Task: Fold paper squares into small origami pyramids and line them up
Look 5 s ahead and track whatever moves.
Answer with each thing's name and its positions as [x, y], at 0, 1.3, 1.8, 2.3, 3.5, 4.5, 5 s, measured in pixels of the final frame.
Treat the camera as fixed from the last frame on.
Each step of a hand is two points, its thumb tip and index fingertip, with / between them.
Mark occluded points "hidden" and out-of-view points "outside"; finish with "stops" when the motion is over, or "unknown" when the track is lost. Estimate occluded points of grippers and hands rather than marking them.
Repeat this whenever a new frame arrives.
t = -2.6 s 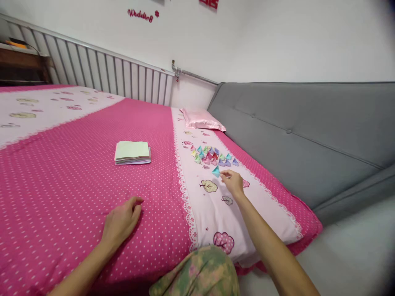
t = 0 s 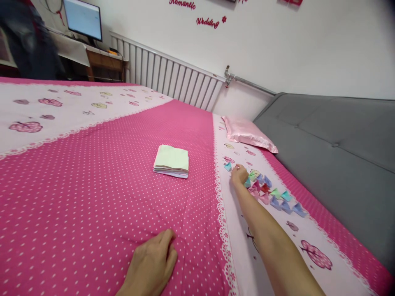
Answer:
pale green paper square: [172, 157] [172, 157] [171, 159] [172, 158] [196, 185] [199, 193] [199, 193]
left hand: [169, 246]/[174, 243] [170, 249]/[173, 251] [169, 251]/[173, 252] [169, 251]/[173, 251] [172, 246]/[173, 243] [135, 220]/[133, 203] [137, 219]/[134, 201]
right hand: [236, 165]/[237, 164] [185, 171]/[182, 164] [185, 171]/[184, 164] [185, 169]/[185, 166] [216, 201]/[213, 199] outside outside

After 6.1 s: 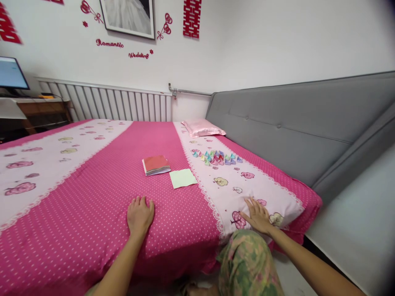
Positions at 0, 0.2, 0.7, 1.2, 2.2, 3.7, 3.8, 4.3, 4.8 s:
light green origami pyramid: hidden hidden hidden [207, 164] [207, 164] [207, 161] [207, 162] [219, 154] [227, 149]
left hand: [151, 201]/[144, 197] [151, 201]/[143, 197] [151, 202]/[143, 197] [151, 201]/[143, 197] [184, 181]/[183, 173] [183, 177]/[175, 172] [183, 177]/[175, 172] [183, 178]/[175, 172] [184, 176]/[178, 172]

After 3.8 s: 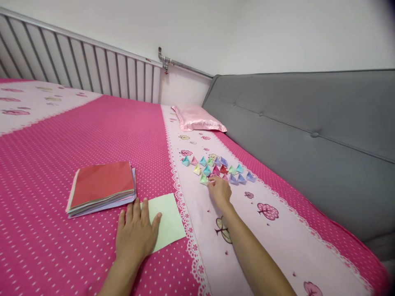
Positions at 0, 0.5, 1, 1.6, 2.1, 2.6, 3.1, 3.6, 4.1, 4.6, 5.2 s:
light green origami pyramid: [204, 180] [224, 170] [234, 159] stops
right hand: [210, 183]/[209, 180] [230, 166]/[227, 165] [237, 159]/[237, 159] [239, 155]/[239, 151] [189, 182]/[189, 178] [201, 188]/[200, 184] [196, 186]/[197, 177] stops

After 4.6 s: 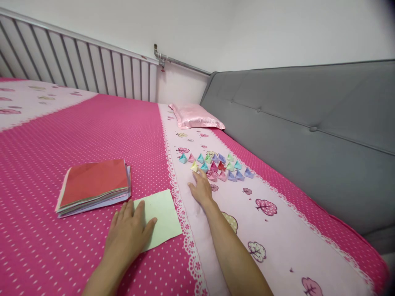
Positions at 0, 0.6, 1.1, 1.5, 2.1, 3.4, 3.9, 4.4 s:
right hand: [190, 183]/[193, 171] [190, 183]/[192, 172] [190, 183]/[193, 172] [190, 183]/[193, 172] [190, 183]/[193, 171] [190, 182]/[194, 171] [192, 181]/[195, 170] [199, 168]/[198, 166]

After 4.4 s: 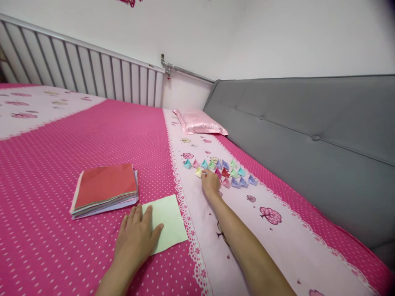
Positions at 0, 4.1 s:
yellow origami pyramid: [199, 173] [240, 163]
right hand: [204, 174]/[203, 171] [245, 163]/[246, 162]

